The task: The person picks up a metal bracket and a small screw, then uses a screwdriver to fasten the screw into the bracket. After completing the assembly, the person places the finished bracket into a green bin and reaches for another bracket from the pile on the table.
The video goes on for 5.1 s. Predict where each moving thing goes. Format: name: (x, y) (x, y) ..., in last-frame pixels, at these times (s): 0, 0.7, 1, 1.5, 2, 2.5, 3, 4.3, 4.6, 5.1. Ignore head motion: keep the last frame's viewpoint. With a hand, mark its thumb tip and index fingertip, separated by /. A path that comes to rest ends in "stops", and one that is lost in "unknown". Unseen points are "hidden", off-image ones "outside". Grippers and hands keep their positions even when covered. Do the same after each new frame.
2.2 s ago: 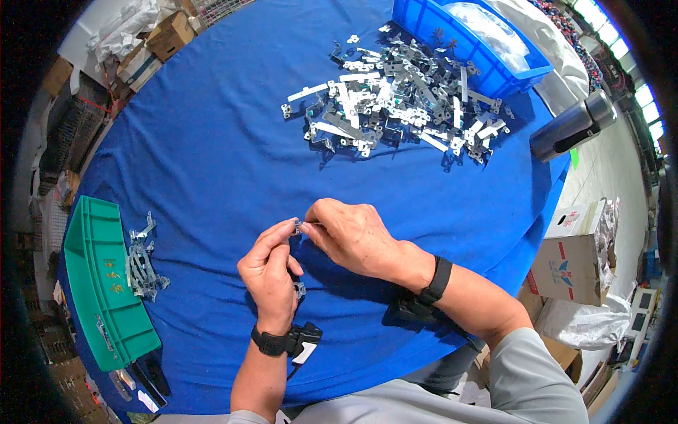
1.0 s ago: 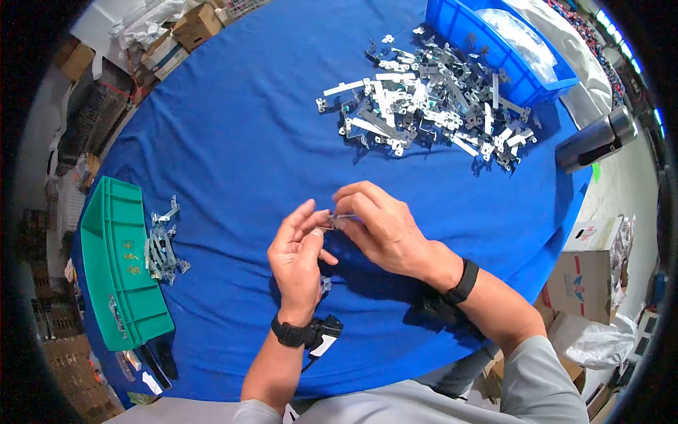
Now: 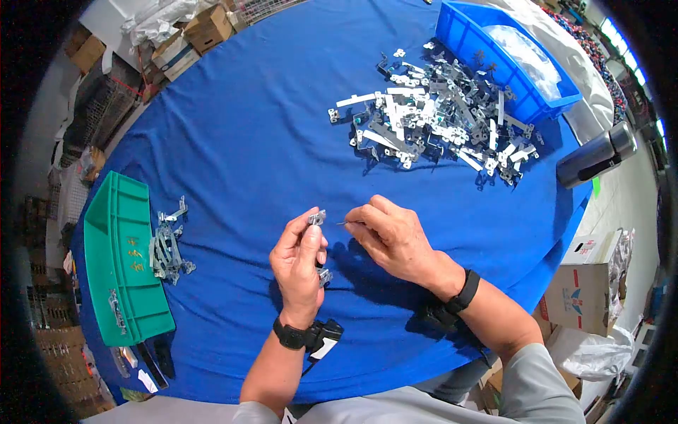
silver metal bracket: (319, 248) (332, 251) (331, 259) stops
left hand: (310, 228)/(316, 213) (329, 233)/(329, 216) stops

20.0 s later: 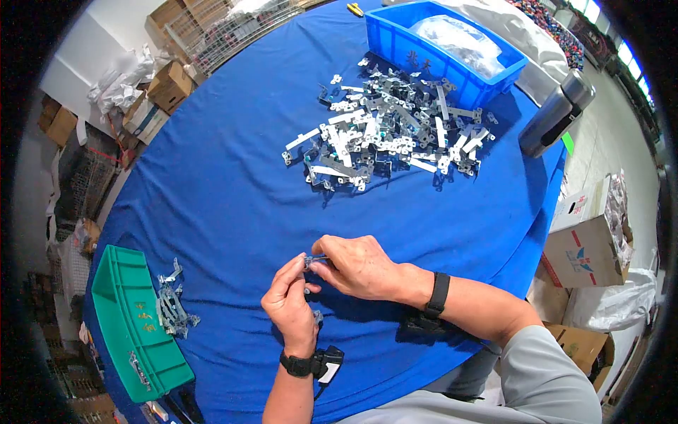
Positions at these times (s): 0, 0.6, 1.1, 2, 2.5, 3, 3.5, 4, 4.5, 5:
silver metal bracket: (308, 291) (308, 291) (309, 291) (307, 291) (308, 291) (312, 291) (309, 289) (292, 266) (304, 293) (306, 293)
left hand: (300, 273)/(302, 258) (300, 273)/(304, 258) (299, 271)/(303, 257) (299, 271)/(302, 255) (299, 270)/(303, 255) (304, 271)/(292, 247) (289, 271)/(292, 249) (274, 274)/(263, 252) (290, 268)/(293, 255) (297, 267)/(295, 255)
right hand: (318, 264)/(322, 254) (316, 264)/(326, 254) (316, 262)/(326, 257) (317, 263)/(325, 255) (318, 262)/(326, 256) (317, 264)/(319, 255) (317, 263)/(316, 253) (319, 249)/(324, 243) (319, 259)/(322, 252) (320, 262)/(321, 256)

